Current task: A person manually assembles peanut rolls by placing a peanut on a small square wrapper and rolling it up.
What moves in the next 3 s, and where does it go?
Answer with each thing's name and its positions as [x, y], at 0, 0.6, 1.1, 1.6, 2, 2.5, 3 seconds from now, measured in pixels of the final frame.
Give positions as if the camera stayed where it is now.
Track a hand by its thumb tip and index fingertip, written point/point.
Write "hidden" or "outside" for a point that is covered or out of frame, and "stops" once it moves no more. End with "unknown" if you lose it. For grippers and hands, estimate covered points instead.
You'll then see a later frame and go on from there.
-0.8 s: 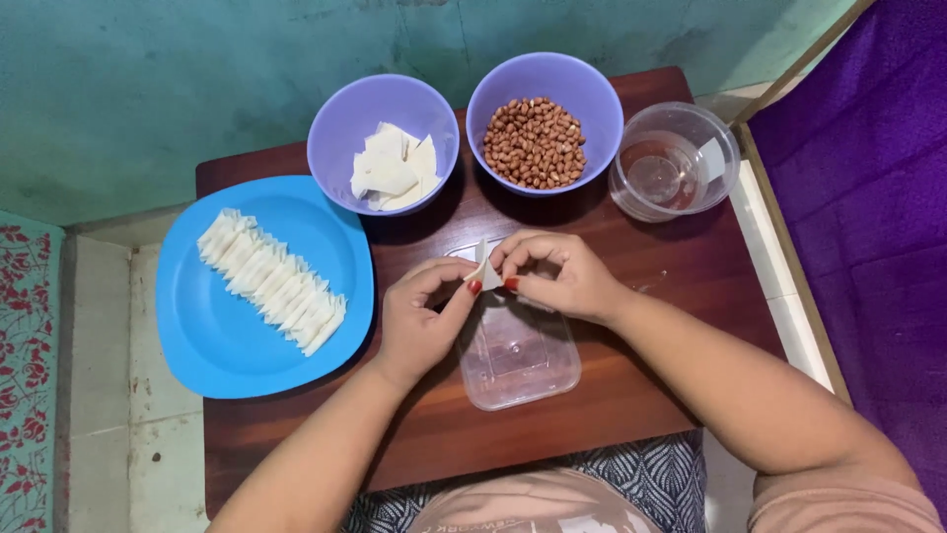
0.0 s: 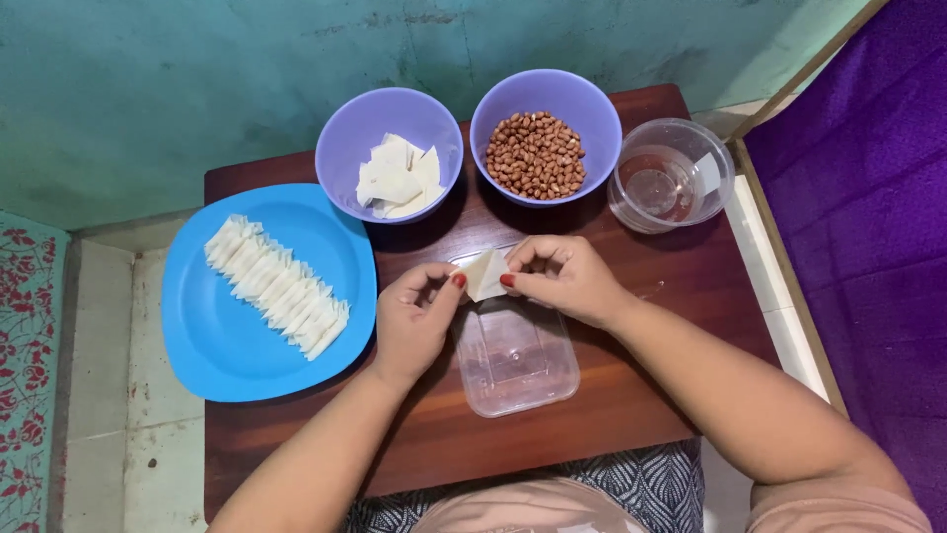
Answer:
thin white square wrapper: [496, 275] [521, 263] [508, 397] [510, 343] [504, 341] [501, 338] [505, 348]
left hand: [459, 280]/[462, 275] [451, 273]/[455, 273] [460, 288]/[459, 290] [452, 292]/[447, 269] [482, 319]/[487, 314] [482, 341]/[475, 336] [492, 386]/[493, 370]
right hand: [513, 283]/[510, 279] [548, 265]/[544, 261] [527, 380]/[526, 385] [528, 321]/[512, 326] [523, 329]/[528, 318] [528, 331]/[520, 331] [585, 151]/[562, 140]

